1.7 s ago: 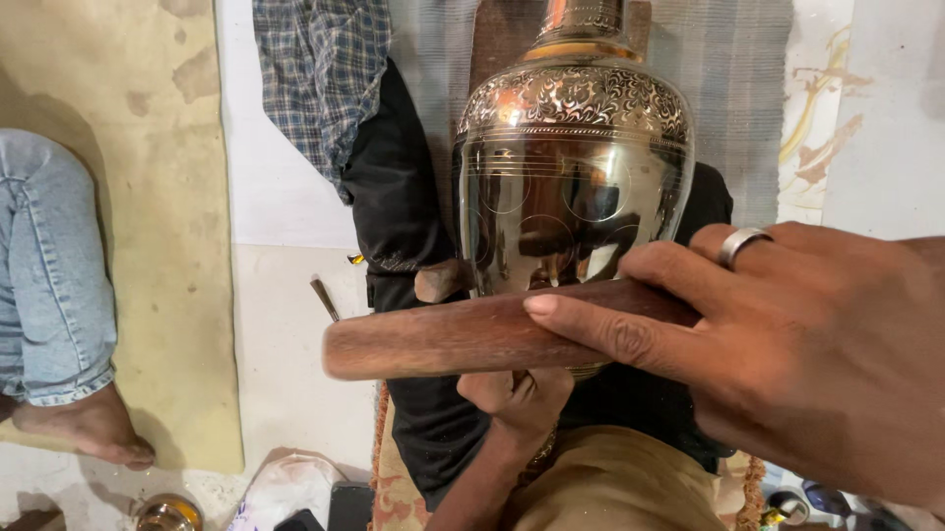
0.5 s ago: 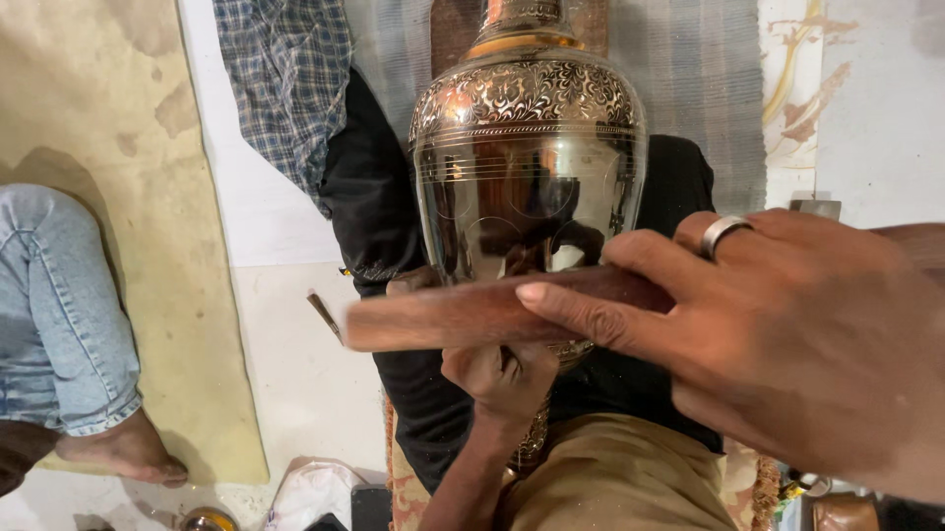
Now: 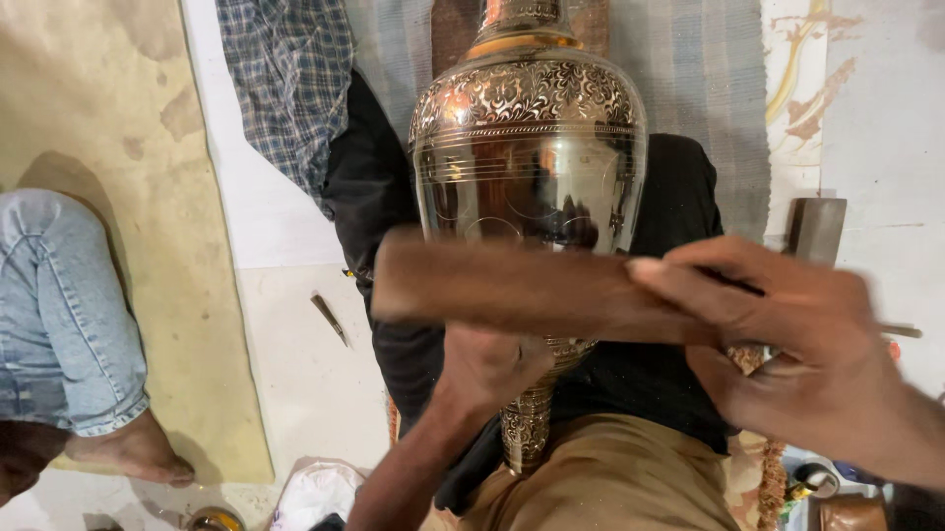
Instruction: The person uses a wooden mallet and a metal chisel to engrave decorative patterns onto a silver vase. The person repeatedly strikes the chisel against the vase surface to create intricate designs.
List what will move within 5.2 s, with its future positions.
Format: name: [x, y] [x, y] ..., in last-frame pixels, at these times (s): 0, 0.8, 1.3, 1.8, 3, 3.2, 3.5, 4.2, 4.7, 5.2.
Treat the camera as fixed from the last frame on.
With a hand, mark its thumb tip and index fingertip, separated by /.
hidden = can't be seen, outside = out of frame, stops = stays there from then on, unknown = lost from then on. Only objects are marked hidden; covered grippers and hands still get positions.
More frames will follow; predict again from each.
wooden mallet stick: [554, 292] [673, 333] [681, 322] [719, 337] [694, 312] [751, 325] [782, 301] [555, 281] [483, 279] [397, 312]
left hand: [526, 327]/[546, 302] [558, 306]/[631, 312] [548, 288]/[634, 291] [553, 289]/[630, 296] [521, 289]/[611, 280] [528, 288]/[613, 293] [520, 298]/[605, 291] [490, 322]/[501, 297] [486, 310]/[474, 293] [487, 315]/[492, 302]
right hand: [701, 352]/[655, 273] [681, 402]/[720, 353] [661, 397]/[707, 341] [689, 398]/[709, 358] [681, 398]/[719, 322] [699, 408]/[742, 338] [701, 361]/[723, 327] [703, 311]/[560, 248] [658, 292]/[520, 251] [584, 308]/[431, 273]

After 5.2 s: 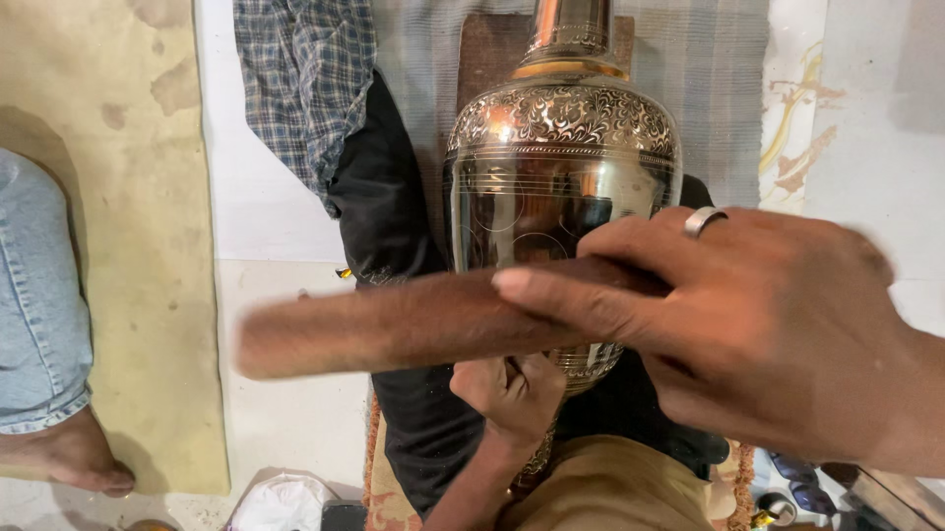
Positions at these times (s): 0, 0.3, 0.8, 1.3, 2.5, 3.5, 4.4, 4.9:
wooden mallet stick: [458, 317] [532, 326] [579, 293] [694, 295] [704, 367] [659, 272] [734, 303] [703, 341]
thin metal chisel: hidden hidden hidden [613, 296] [633, 326] [547, 312] [617, 302] [629, 319]
left hand: [518, 328]/[524, 315] [523, 334]/[521, 317] [527, 327]/[542, 321] [568, 307]/[617, 267] [594, 304]/[659, 317] [527, 319]/[548, 301] [557, 336]/[604, 291] [571, 315]/[662, 298]
right hand: [646, 329]/[505, 280] [709, 369]/[568, 307] [746, 350]/[622, 271] [661, 391]/[701, 320] [691, 425]/[745, 395] [783, 329]/[707, 234] [729, 363]/[779, 292] [720, 422]/[755, 356]

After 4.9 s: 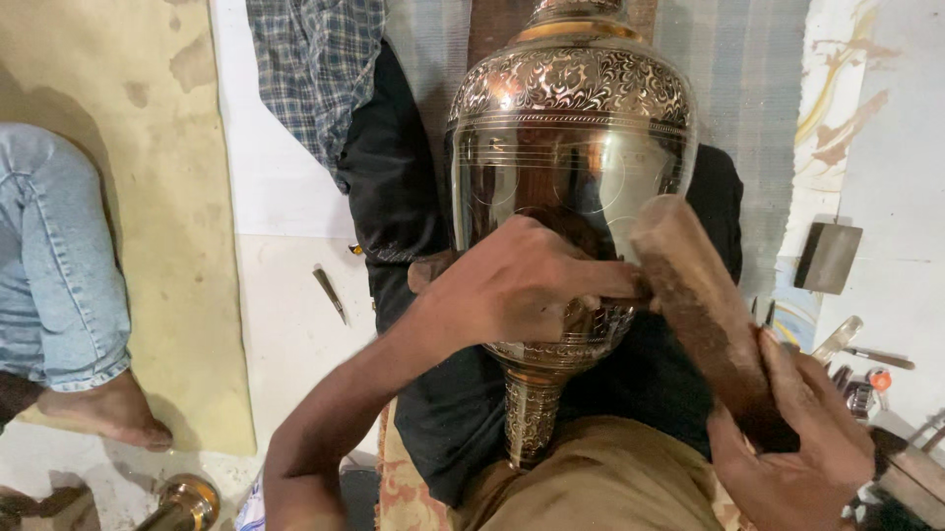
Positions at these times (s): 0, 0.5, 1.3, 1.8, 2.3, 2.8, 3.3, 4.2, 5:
wooden mallet stick: [713, 324] [745, 339] [813, 349] [716, 217] [635, 235] [781, 264] [848, 339] [602, 225] [613, 250]
thin metal chisel: [626, 301] [654, 307] [645, 305] [582, 268] [542, 279] [624, 281] [643, 304] [543, 277] [544, 297]
left hand: [568, 297]/[661, 279] [617, 274]/[689, 299] [576, 278]/[662, 280] [536, 292]/[567, 242] [522, 300]/[530, 249] [555, 281]/[646, 254] [565, 275]/[669, 279] [514, 290]/[519, 261] [516, 297]/[535, 276]
right hand: [728, 409]/[768, 342] [672, 397]/[713, 361] [718, 397]/[761, 358] [782, 317]/[785, 204] [790, 299]/[696, 193] [741, 356]/[798, 278] [745, 380]/[782, 360] [790, 269]/[656, 197] [772, 315]/[673, 226]

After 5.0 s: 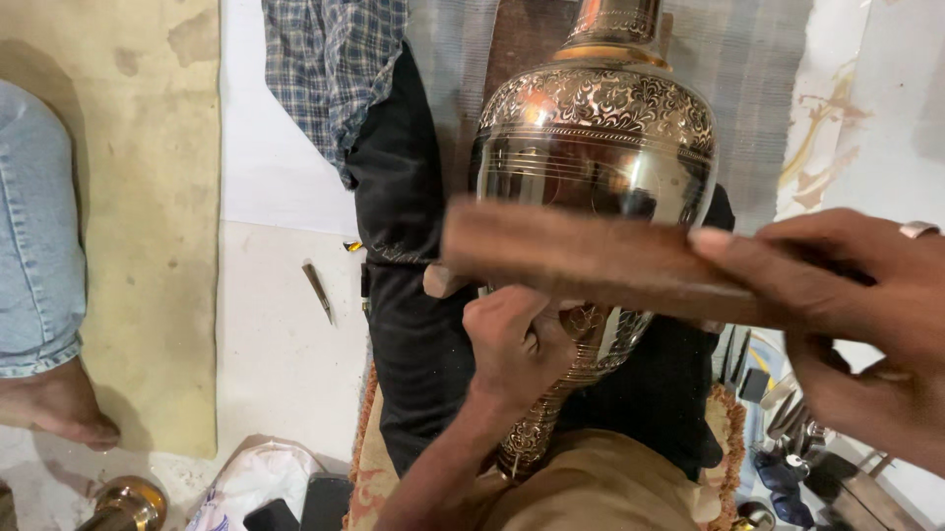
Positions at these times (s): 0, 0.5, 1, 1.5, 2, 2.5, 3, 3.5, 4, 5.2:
wooden mallet stick: [642, 265] [827, 305] [722, 377] [719, 282] [686, 290] [641, 257] [560, 262] [633, 283] [706, 335] [643, 274]
thin metal chisel: [570, 305] [637, 302] [650, 317] [608, 282] [588, 301] [572, 295] hidden hidden hidden [568, 308]
left hand: [540, 304]/[565, 284] [587, 310]/[654, 279] [603, 292]/[685, 302] [566, 291]/[613, 254] [572, 310]/[613, 284] [539, 292]/[558, 288] [535, 306]/[537, 282] [558, 309]/[585, 298] [580, 319]/[647, 301] [546, 289]/[568, 273]
right hand: [786, 339]/[711, 247] [774, 390]/[810, 329] [689, 426]/[733, 394] [706, 369]/[761, 305] [783, 383]/[754, 280] [793, 341]/[707, 241] [750, 322]/[605, 243] [780, 353]/[690, 259] [791, 425]/[791, 355] [761, 336]/[706, 232]

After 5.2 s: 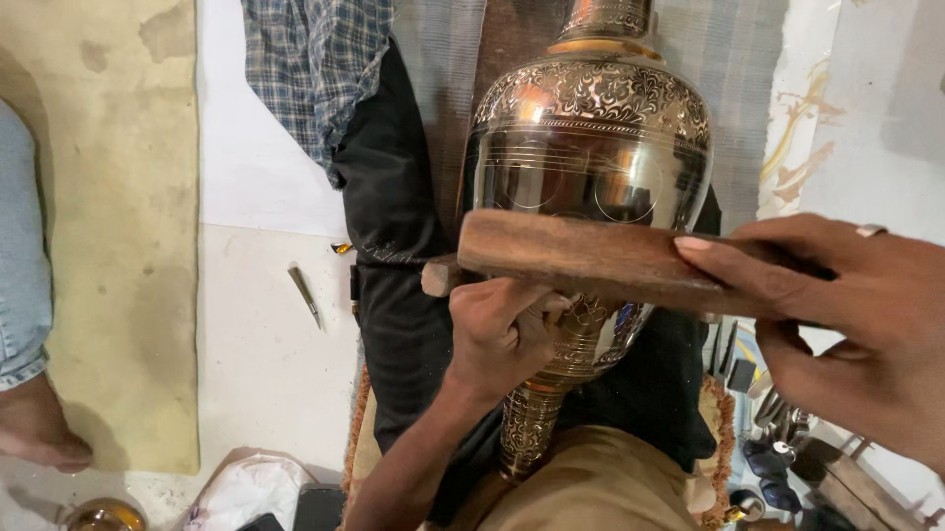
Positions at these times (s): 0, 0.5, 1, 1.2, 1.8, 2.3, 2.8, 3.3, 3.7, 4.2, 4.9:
wooden mallet stick: [635, 265] [578, 256] [493, 280] [519, 291] [584, 285] [767, 324] [701, 368] [603, 278] [552, 271] [537, 293] [772, 219]
thin metal chisel: [561, 302] hidden hidden hidden hidden [620, 311] [635, 334] [535, 299] hidden hidden [563, 297]
left hand: [539, 283]/[562, 267] [521, 309]/[532, 281] [521, 309]/[514, 297] [530, 311]/[522, 319] [535, 307]/[559, 297] [566, 325]/[615, 299] [578, 308]/[653, 313] [526, 303]/[527, 283] [518, 307]/[526, 296] [518, 326]/[523, 320] [577, 307]/[579, 279]
right hand: [750, 323]/[697, 222] [760, 305]/[631, 227] [696, 313]/[559, 261] [646, 320]/[529, 281] [742, 331]/[637, 247] [752, 393]/[788, 313] [697, 414]/[746, 387] [683, 357]/[680, 280] [725, 312]/[595, 250] [715, 342]/[581, 277] [693, 310]/[695, 273]

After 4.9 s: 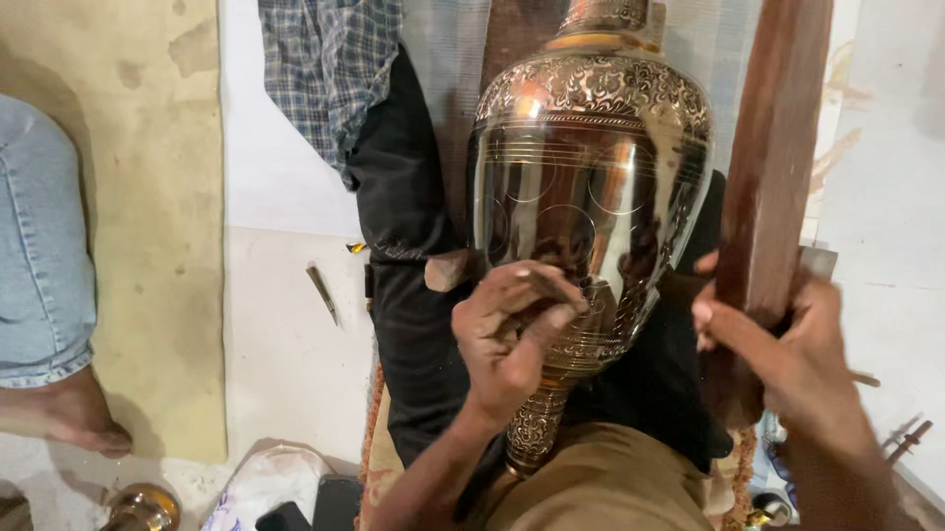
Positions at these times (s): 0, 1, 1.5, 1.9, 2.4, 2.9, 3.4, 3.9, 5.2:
wooden mallet stick: [768, 199] [678, 391] [680, 349] [650, 272] [522, 266] [633, 285] [744, 386] [665, 387] [716, 378]
thin metal chisel: [549, 288] [633, 349] [621, 321] [550, 290] [579, 303] [607, 315] [633, 326] [626, 350] [634, 334]
left hand: [565, 297]/[563, 269] [581, 303]/[653, 333] [564, 307]/[621, 301] [533, 284]/[547, 277] [524, 312]/[537, 295] [542, 308]/[563, 290] [578, 307]/[634, 311] [582, 323]/[644, 334] [577, 303]/[646, 312]
right hand: [689, 297]/[691, 259] [661, 384]/[671, 389] [676, 392]/[690, 380] [665, 351]/[679, 315] [700, 307]/[696, 258] [738, 344]/[735, 291] [677, 369]/[696, 364] [654, 380]/[677, 385] [653, 383]/[671, 370]

